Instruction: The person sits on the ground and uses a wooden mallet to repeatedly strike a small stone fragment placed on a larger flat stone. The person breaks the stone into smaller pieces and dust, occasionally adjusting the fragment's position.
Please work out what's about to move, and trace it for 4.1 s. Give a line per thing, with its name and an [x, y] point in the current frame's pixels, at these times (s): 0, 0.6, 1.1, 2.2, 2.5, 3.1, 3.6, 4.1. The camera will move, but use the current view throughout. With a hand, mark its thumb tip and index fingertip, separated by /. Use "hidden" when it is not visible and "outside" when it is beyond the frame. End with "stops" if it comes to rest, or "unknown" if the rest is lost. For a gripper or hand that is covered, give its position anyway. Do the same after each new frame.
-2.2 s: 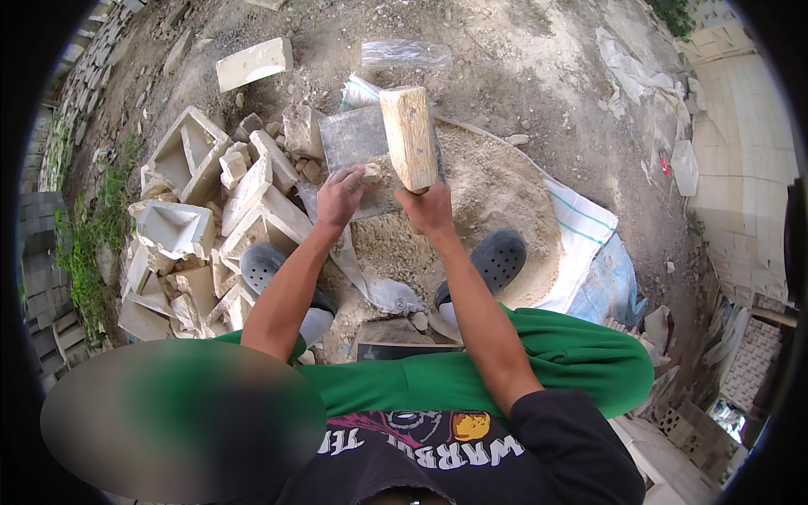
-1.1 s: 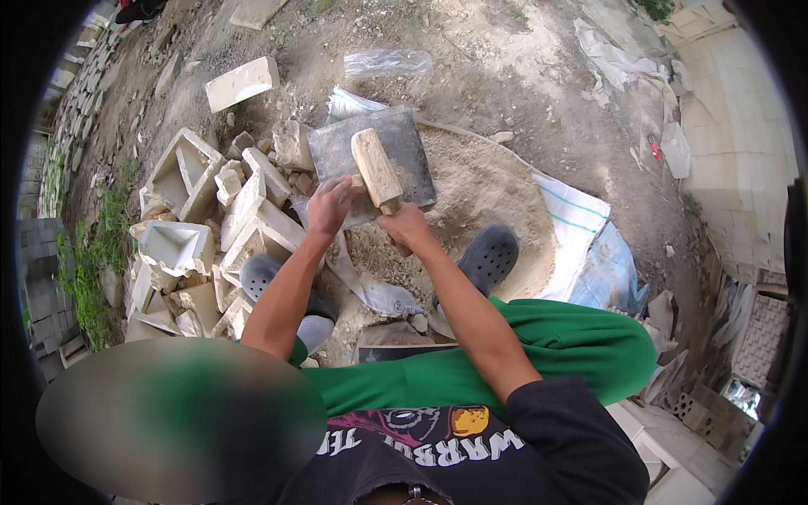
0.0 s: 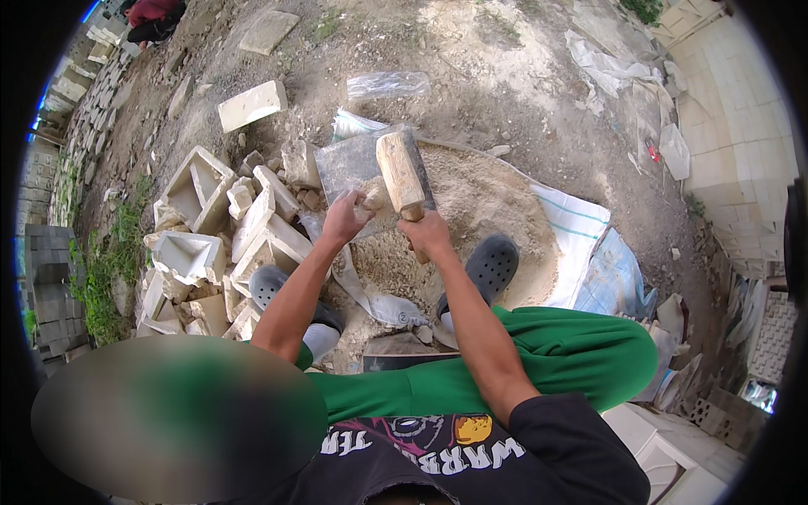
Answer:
wooden mallet: [400, 174] [400, 189] [396, 184] [399, 114] [404, 188] [413, 168] [405, 178] [385, 177]
left hand: [369, 211]/[361, 192] [370, 213]/[359, 196] [370, 210]/[363, 197] [370, 205]/[366, 197] [371, 205]/[369, 199] [385, 200]/[372, 189] [369, 202]/[361, 191] [367, 203]/[363, 198]
right hand: [400, 224]/[410, 226] [401, 235]/[409, 237] [396, 230]/[406, 229] [380, 187]/[386, 184] [405, 235]/[412, 237] [411, 219]/[419, 221] [405, 229]/[411, 230] [393, 226]/[403, 226]

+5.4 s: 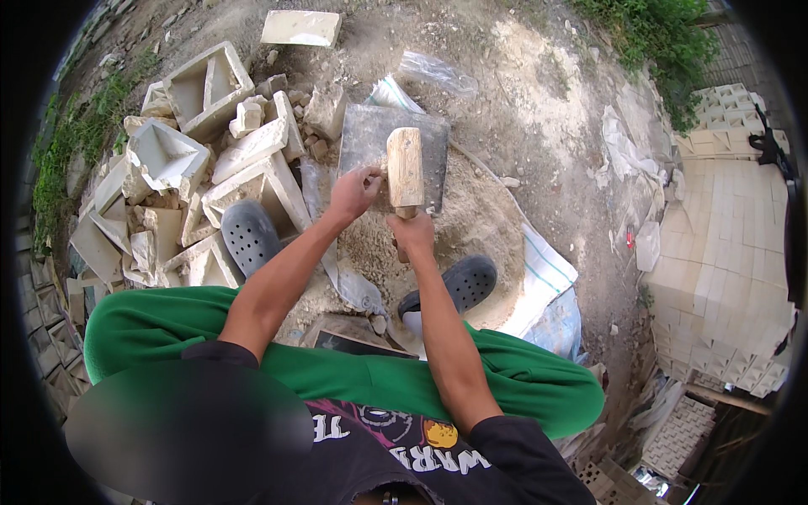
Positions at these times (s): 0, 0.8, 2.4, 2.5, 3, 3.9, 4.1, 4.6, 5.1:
wooden mallet: [405, 170] [407, 167] [422, 163] [421, 164] [429, 156] [416, 170] [437, 166] [404, 177] [406, 177]
left hand: [378, 178]/[377, 171] [379, 179]/[379, 166] [381, 181]/[378, 170] [378, 177]/[376, 167] [375, 203]/[377, 188] [378, 196]/[381, 186] [386, 183]/[388, 175] [370, 181]/[369, 166] [372, 193]/[371, 172]
right hand: [391, 218]/[401, 217] [396, 215]/[402, 217] [398, 213]/[403, 214] [397, 210]/[400, 212] [403, 202]/[410, 204] [405, 218]/[411, 221] [419, 213]/[423, 217] [393, 218]/[403, 220] [397, 218]/[405, 219]

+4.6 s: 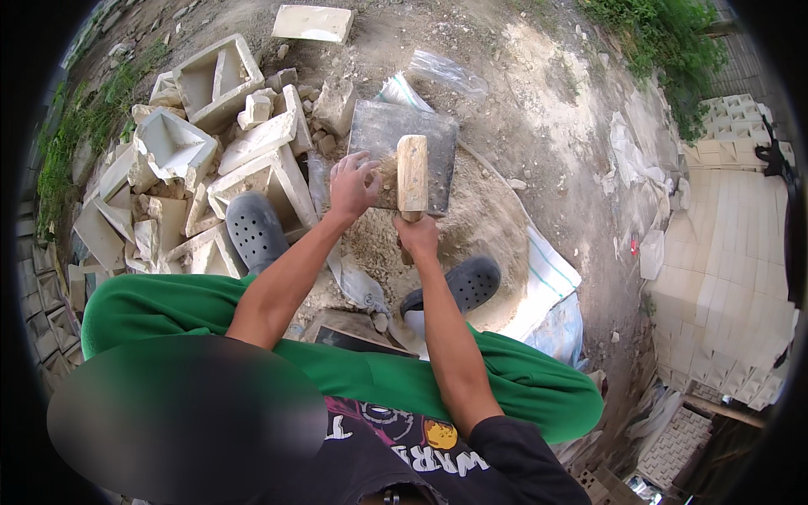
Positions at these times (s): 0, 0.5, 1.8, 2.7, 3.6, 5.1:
wooden mallet: [412, 175] [413, 175] [445, 157] [413, 178] [417, 174] [402, 174]
small pale stone fragment: hidden hidden [391, 166] [373, 172] stops
right hand: [399, 216]/[409, 218] [403, 216]/[411, 218] [424, 205]/[426, 213] [403, 218]/[410, 221] [401, 213]/[410, 219] [394, 220]/[402, 221]

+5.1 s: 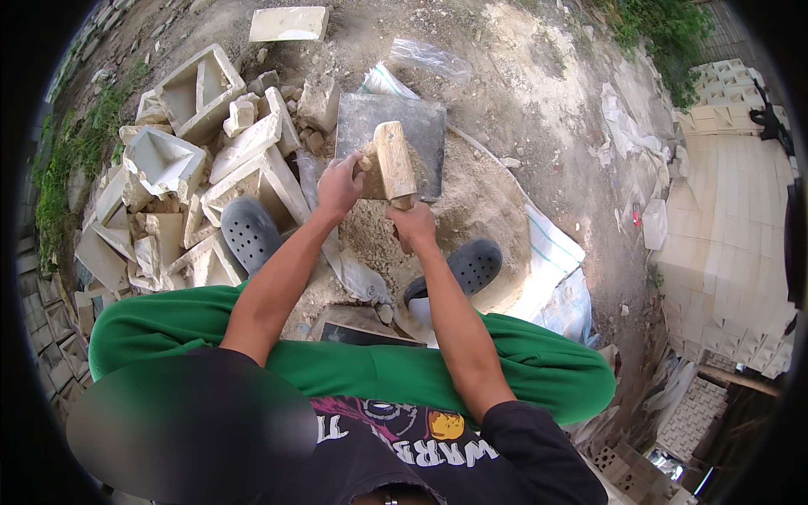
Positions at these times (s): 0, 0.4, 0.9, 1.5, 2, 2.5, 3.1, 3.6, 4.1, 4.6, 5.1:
wooden mallet: [394, 163] [434, 181] [419, 146] [396, 172] [421, 165] [449, 118] [432, 141] [428, 159] [430, 154] [430, 158] [399, 177]
small pale stone fragment: [365, 163] [366, 163] [372, 162] [371, 161] [377, 160] [383, 159] [380, 164] [385, 165] [366, 170] [384, 163] [367, 164]
left hand: [362, 175]/[359, 157] [366, 176]/[362, 158] [370, 174]/[366, 156] [372, 174]/[368, 157] [371, 173]/[366, 161] [371, 166]/[369, 154] [376, 162]/[370, 156] [361, 150]/[358, 146] [377, 177]/[371, 160] [388, 173]/[379, 154] [369, 175]/[366, 163]
right hand: [390, 210]/[398, 211] [411, 219]/[414, 230] [397, 193]/[402, 200] [389, 215]/[397, 219] [403, 211]/[408, 217] [411, 172]/[415, 174] [406, 191]/[411, 196] [395, 200]/[405, 191] [411, 200]/[418, 202] [413, 205]/[420, 206] [389, 215]/[396, 217]

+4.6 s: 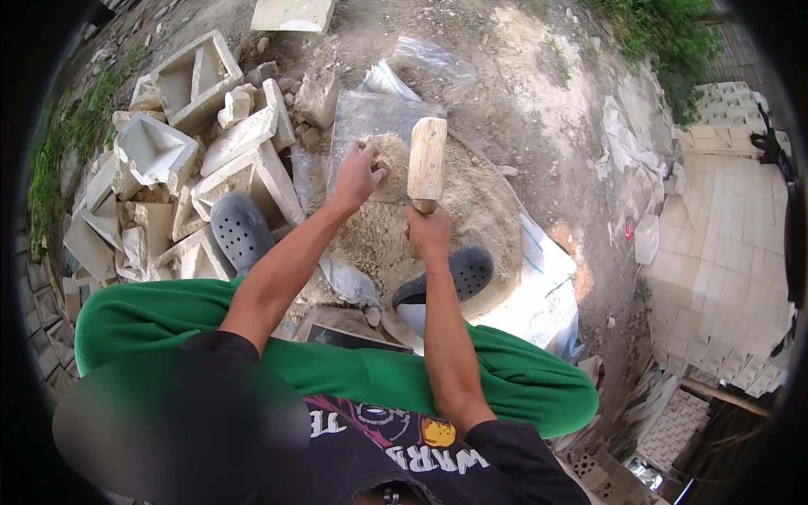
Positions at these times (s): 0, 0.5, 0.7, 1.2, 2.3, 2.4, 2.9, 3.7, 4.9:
wooden mallet: [427, 162] [394, 179] [400, 165] [400, 176] [429, 160] [436, 159] [428, 158] [404, 164] [446, 140]
small pale stone fragment: [380, 164] [363, 164] [359, 168] [365, 173] [367, 170] [367, 170] [367, 174] [356, 163] [382, 158]
left hand: [383, 174]/[375, 154] [364, 175]/[361, 162] [362, 177]/[360, 165] [366, 180]/[364, 167] [371, 181]/[368, 168] [370, 182]/[367, 167] [366, 183]/[367, 168] [361, 170]/[353, 158] [377, 166]/[375, 156]
right hand: [407, 208]/[414, 210] [382, 217]/[389, 219] [388, 212]/[394, 215] [383, 219]/[387, 224] [402, 206]/[406, 211] [401, 204]/[405, 208] [404, 206]/[408, 211] [391, 213]/[396, 218] [408, 189]/[412, 192]

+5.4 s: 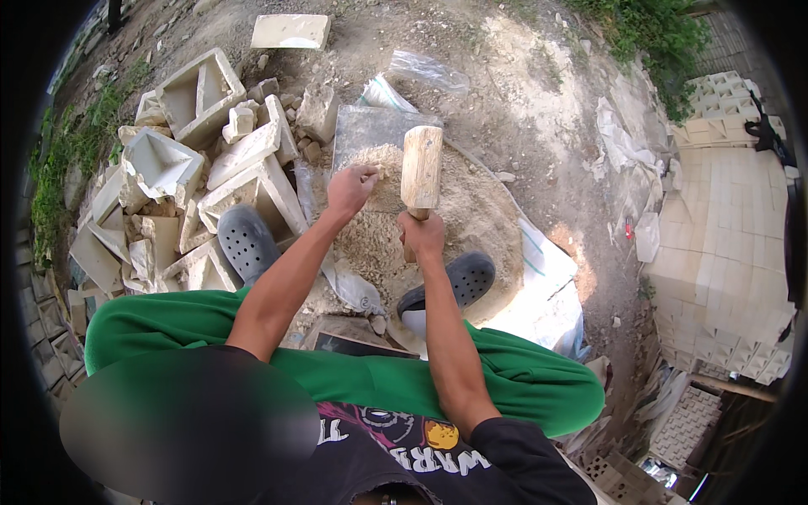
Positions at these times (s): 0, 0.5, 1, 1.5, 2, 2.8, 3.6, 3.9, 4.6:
wooden mallet: [420, 170] [411, 177] [387, 188] [409, 175] [439, 156] [430, 149] [425, 167] [407, 175] [417, 144]
small pale stone fragment: [377, 173] [370, 176] [366, 178] [367, 180] [381, 167] [360, 171] [359, 185] [358, 191] [379, 171]
left hand: [376, 177]/[374, 173] [370, 180]/[367, 172] [370, 185]/[359, 180] [366, 187]/[355, 186] [383, 174]/[375, 168] [360, 177]/[359, 168] [357, 183]/[354, 178] [359, 198]/[357, 189] [384, 179]/[383, 167]
right hand: [403, 216]/[406, 221] [395, 223]/[399, 228] [382, 224]/[393, 221] [390, 214]/[397, 216] [416, 210]/[419, 216] [406, 202]/[409, 209] [398, 207]/[405, 208] [396, 221]/[399, 228] [406, 195]/[413, 196]

